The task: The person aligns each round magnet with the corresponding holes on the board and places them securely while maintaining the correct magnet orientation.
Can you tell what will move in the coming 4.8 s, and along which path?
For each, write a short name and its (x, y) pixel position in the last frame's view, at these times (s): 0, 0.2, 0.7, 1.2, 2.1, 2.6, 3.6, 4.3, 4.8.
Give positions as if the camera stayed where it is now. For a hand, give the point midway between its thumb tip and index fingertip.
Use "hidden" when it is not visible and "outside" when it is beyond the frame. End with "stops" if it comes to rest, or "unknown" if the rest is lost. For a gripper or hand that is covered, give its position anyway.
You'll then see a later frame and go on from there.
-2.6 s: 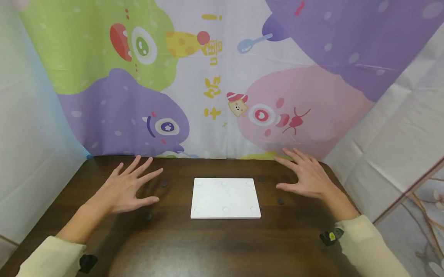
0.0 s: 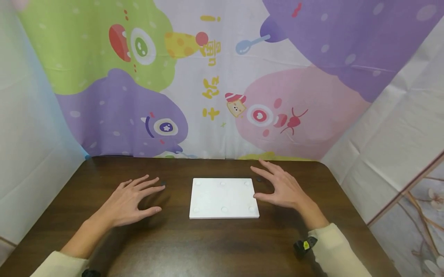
left hand: (165, 195) (164, 196) (160, 200) (158, 203) (157, 207) (154, 212) (154, 214) stops
right hand: (249, 180) (248, 181) (244, 183) (243, 185) (241, 191) (240, 192) (240, 195) stops

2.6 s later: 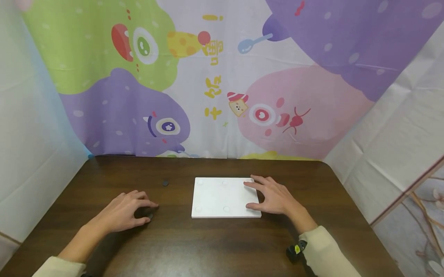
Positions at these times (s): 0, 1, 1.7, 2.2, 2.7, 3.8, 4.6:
round black magnet: (150, 215) (150, 215) (150, 215) (151, 215) (152, 213) (158, 210) (166, 205)
left hand: (157, 211) (156, 213) (154, 214) (154, 214) (156, 211) (161, 208) (168, 203)

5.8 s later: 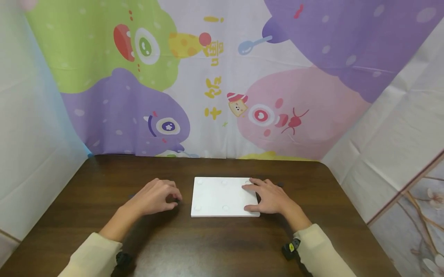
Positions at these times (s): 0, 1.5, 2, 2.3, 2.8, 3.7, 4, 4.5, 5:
round black magnet: (178, 202) (194, 200) (196, 205) (197, 206) stops
left hand: (179, 199) (193, 198) (195, 202) (196, 204) (198, 206) (197, 207) (198, 206) (198, 203) (195, 198)

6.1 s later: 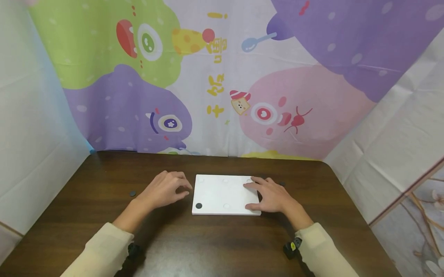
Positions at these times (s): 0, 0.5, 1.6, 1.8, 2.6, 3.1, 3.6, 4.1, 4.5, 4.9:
left hand: (189, 189) (186, 184) (178, 176) (176, 174) (173, 172) (171, 173) (171, 175) stops

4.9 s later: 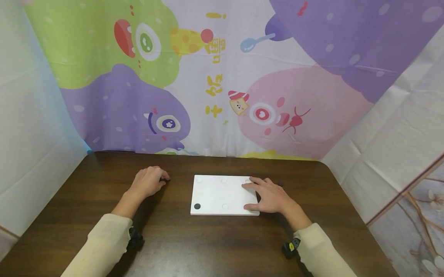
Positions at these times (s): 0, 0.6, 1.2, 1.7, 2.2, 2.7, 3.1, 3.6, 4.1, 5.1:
round black magnet: (165, 180) (165, 180) (166, 180) (167, 180) (169, 178) (171, 177) (175, 177) (179, 176) (184, 176) (193, 177)
left hand: (169, 179) (168, 181) (168, 180) (168, 179) (170, 177) (173, 176) (176, 176) (180, 175) (185, 175) (192, 176)

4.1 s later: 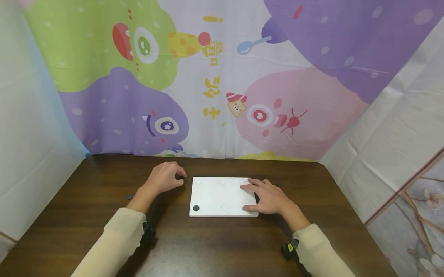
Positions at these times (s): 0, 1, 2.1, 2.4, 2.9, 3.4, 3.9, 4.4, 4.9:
round black magnet: (183, 178) (192, 179) (198, 181) stops
left hand: (184, 177) (191, 178) (198, 181) (198, 181) (199, 181) (199, 181) (199, 177) (195, 176) (190, 176)

